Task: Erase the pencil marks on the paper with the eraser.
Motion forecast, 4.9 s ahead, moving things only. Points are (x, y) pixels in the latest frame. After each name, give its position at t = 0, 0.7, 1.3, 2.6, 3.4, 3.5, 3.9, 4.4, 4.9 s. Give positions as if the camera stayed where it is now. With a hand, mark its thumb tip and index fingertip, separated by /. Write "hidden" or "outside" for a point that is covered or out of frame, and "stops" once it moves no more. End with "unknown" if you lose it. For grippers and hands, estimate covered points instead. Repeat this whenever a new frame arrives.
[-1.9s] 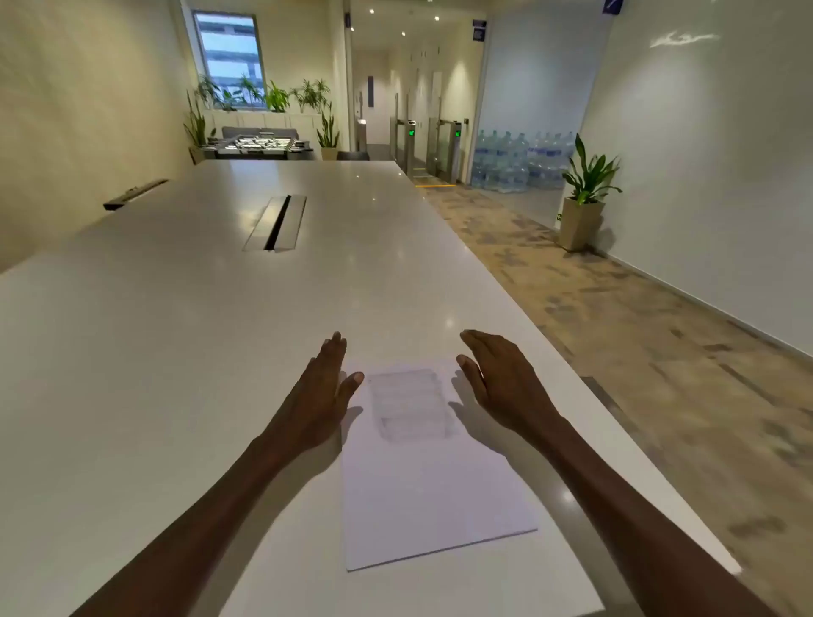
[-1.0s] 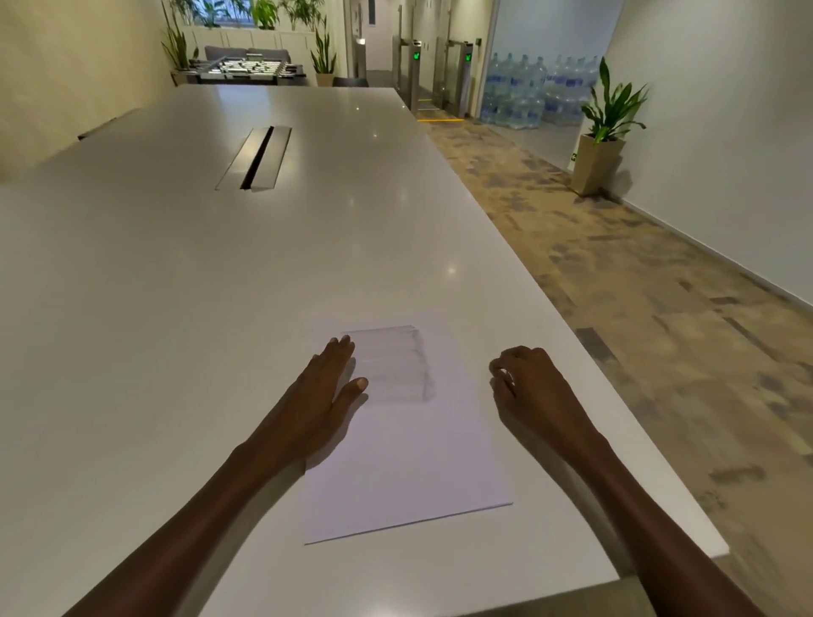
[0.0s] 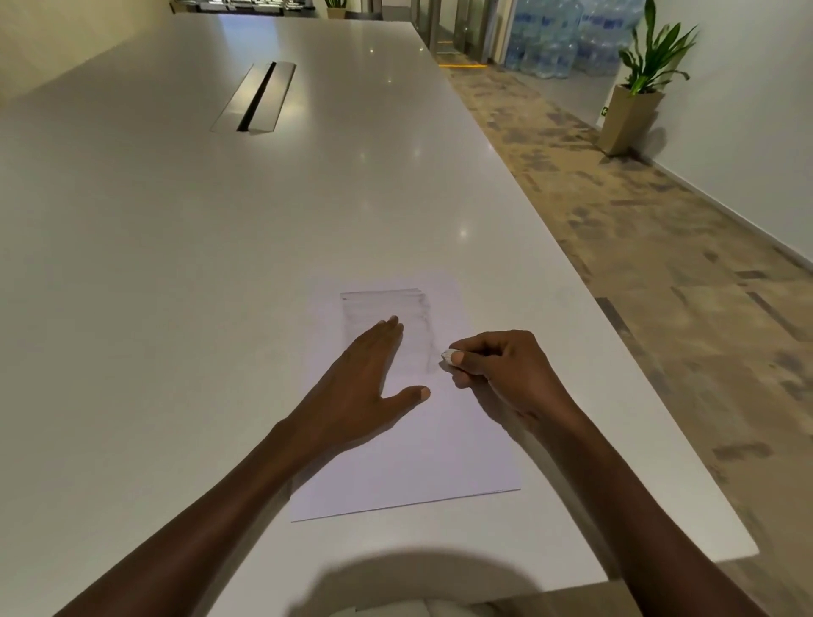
small white eraser: (451, 357) (448, 355) (437, 326) (434, 348) (426, 332) (425, 333) (428, 360) (442, 351) (440, 348)
left hand: (427, 385)/(399, 313) (435, 389)/(400, 316) (442, 398)/(400, 315) (450, 403)/(401, 317) (449, 403)/(402, 317) (450, 403)/(401, 316) (448, 404)/(401, 318) (452, 409)/(401, 316) (446, 390)/(399, 291)
right hand: (452, 357)/(449, 362) (451, 355)/(446, 346) (438, 323)/(438, 333) (444, 348)/(444, 357) (434, 330)/(429, 337) (431, 330)/(429, 340) (435, 357)/(433, 367) (455, 350)/(452, 360) (454, 347)/(448, 355)

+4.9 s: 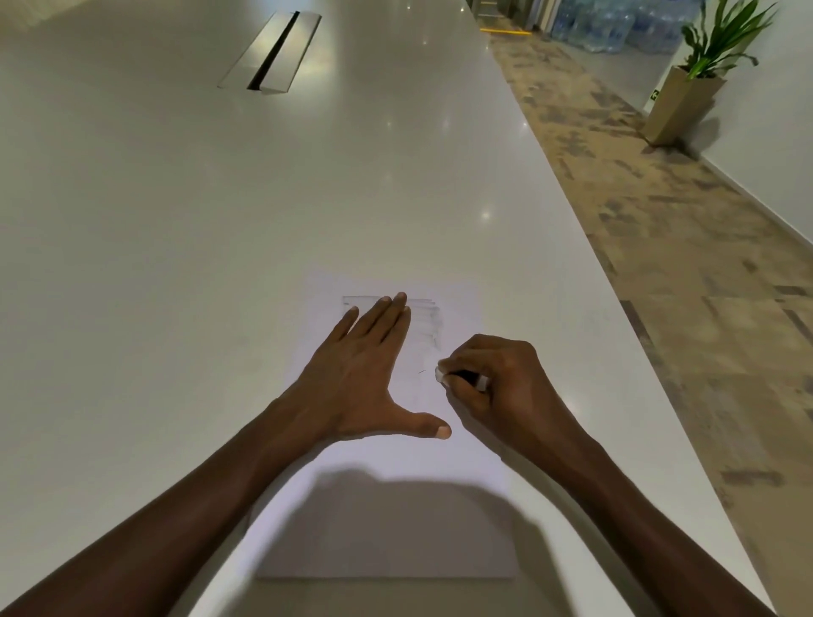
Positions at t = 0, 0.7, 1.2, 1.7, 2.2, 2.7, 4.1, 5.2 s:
small white eraser: (445, 374) (445, 348) (439, 298) (444, 312) (432, 332) (434, 339) (433, 342) (425, 296)
left hand: (447, 429)/(404, 300) (447, 428)/(405, 299) (446, 428)/(404, 298) (449, 425)/(405, 298) (445, 427)/(402, 299) (446, 428)/(403, 300) (452, 411)/(404, 295) (453, 406)/(399, 295)
right hand: (461, 375)/(454, 384) (458, 346)/(457, 357) (450, 295)/(445, 305) (455, 309)/(451, 320) (445, 335)/(447, 347) (452, 338)/(452, 345) (449, 340)/(451, 352) (433, 296)/(438, 311)

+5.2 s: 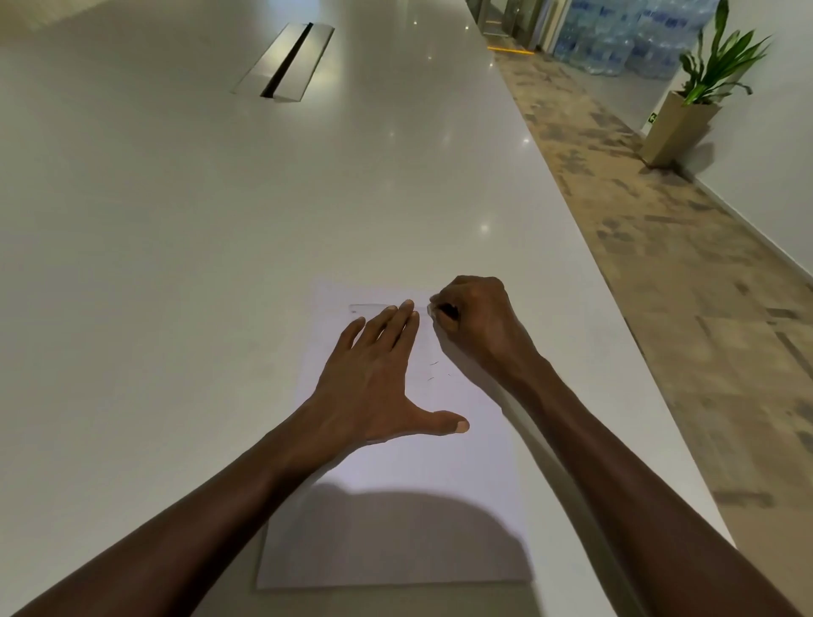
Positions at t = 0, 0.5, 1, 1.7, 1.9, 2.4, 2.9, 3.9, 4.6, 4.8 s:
small white eraser: (434, 308) (433, 331) (433, 342) (426, 350) (423, 327) (423, 343) (430, 302) (455, 348) (465, 315) (463, 353)
left hand: (463, 419)/(410, 306) (463, 419)/(413, 305) (462, 420)/(410, 304) (462, 417)/(409, 303) (463, 416)/(410, 302) (463, 415)/(409, 302) (463, 413)/(408, 301) (466, 418)/(409, 302) (443, 457)/(398, 322) (441, 456)/(398, 322)
right hand: (443, 308)/(447, 323) (443, 328)/(446, 343) (445, 338)/(449, 355) (440, 347)/(440, 361) (436, 327)/(440, 341) (435, 337)/(439, 353) (442, 299)/(447, 312) (462, 345)/(466, 354) (465, 314)/(461, 325) (465, 352)/(465, 353)

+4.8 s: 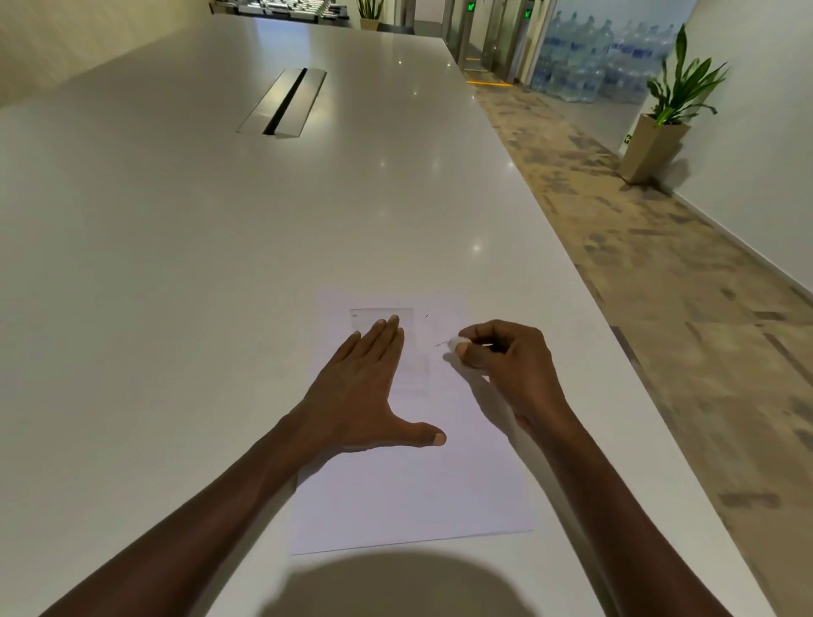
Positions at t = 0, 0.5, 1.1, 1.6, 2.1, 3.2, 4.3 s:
small white eraser: (457, 345) (431, 371) (433, 387) (427, 372) (421, 337) (419, 385) (449, 352)
right hand: (459, 344)/(459, 345) (437, 366)/(442, 376) (449, 385)/(453, 399) (441, 367)/(445, 380) (430, 330)/(436, 341) (442, 387)/(442, 398) (465, 355)/(463, 369)

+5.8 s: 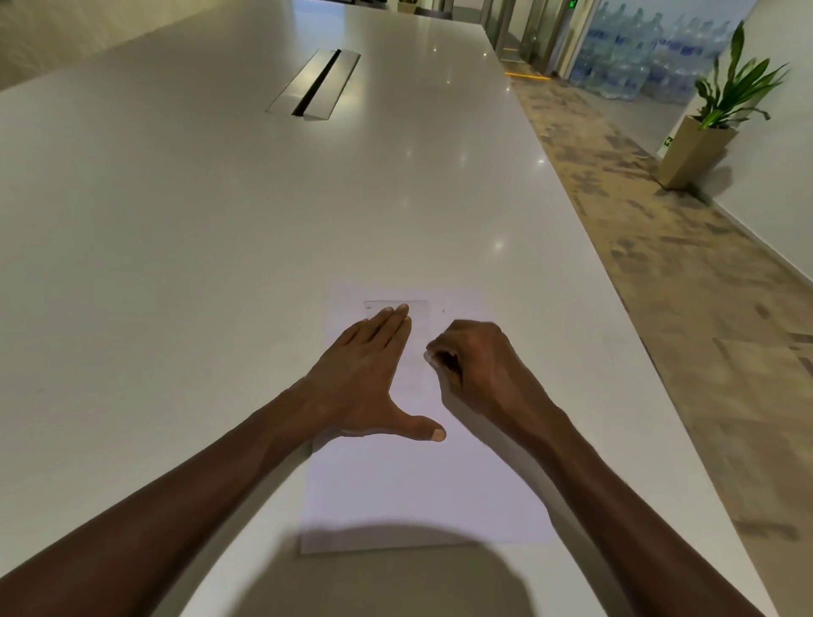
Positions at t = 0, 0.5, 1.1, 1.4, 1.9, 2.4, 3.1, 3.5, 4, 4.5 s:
small white eraser: (431, 356) (433, 336) (423, 367) (423, 345) (428, 349) (446, 382) (437, 338) (427, 304) (434, 337) (429, 306)
left hand: (441, 431)/(406, 311) (442, 431)/(406, 310) (441, 431)/(407, 311) (442, 429)/(406, 311) (441, 430)/(407, 311) (441, 430)/(405, 311) (443, 388)/(406, 290) stops
right hand: (452, 356)/(452, 370) (453, 339)/(448, 351) (443, 372)/(443, 385) (439, 344)/(439, 356) (444, 349)/(443, 361) (467, 384)/(462, 402) (438, 334)/(433, 335) (434, 299)/(426, 301) (447, 335)/(453, 353) (440, 302)/(437, 314)

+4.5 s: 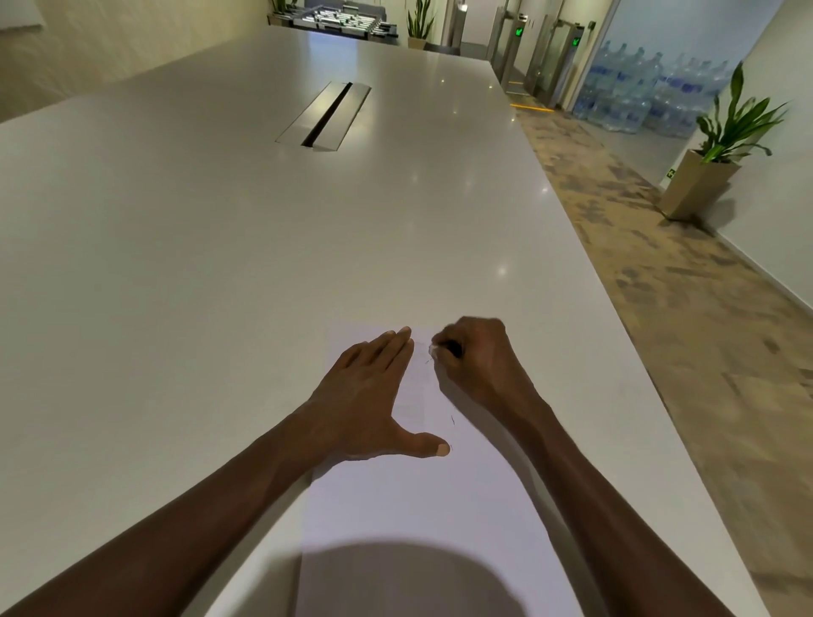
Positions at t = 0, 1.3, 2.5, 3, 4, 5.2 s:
small white eraser: (434, 350) (425, 337) (442, 398) (424, 419) (421, 361) (416, 449)
left hand: (444, 444)/(409, 331) (444, 444)/(409, 333) (417, 484)/(393, 343) (423, 494)/(394, 350) stops
right hand: (446, 346)/(442, 359) (429, 331)/(433, 344) (446, 397)/(442, 404) (436, 420)/(442, 436) (428, 354)/(425, 363) (436, 453)/(434, 469)

